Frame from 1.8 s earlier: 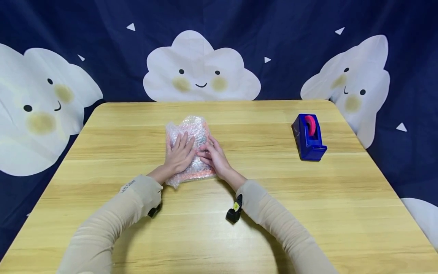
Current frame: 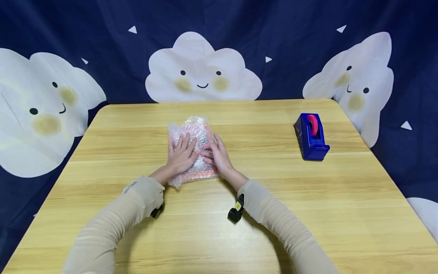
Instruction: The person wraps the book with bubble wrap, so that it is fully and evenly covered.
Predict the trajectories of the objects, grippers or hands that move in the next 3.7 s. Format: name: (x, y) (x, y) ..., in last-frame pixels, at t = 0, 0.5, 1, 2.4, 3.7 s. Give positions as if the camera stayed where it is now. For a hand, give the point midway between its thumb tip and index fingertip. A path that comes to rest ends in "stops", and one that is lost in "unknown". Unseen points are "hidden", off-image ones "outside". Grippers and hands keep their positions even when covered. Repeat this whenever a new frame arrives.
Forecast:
right hand: (212, 137) (213, 136) (211, 140) (203, 155) (204, 156)

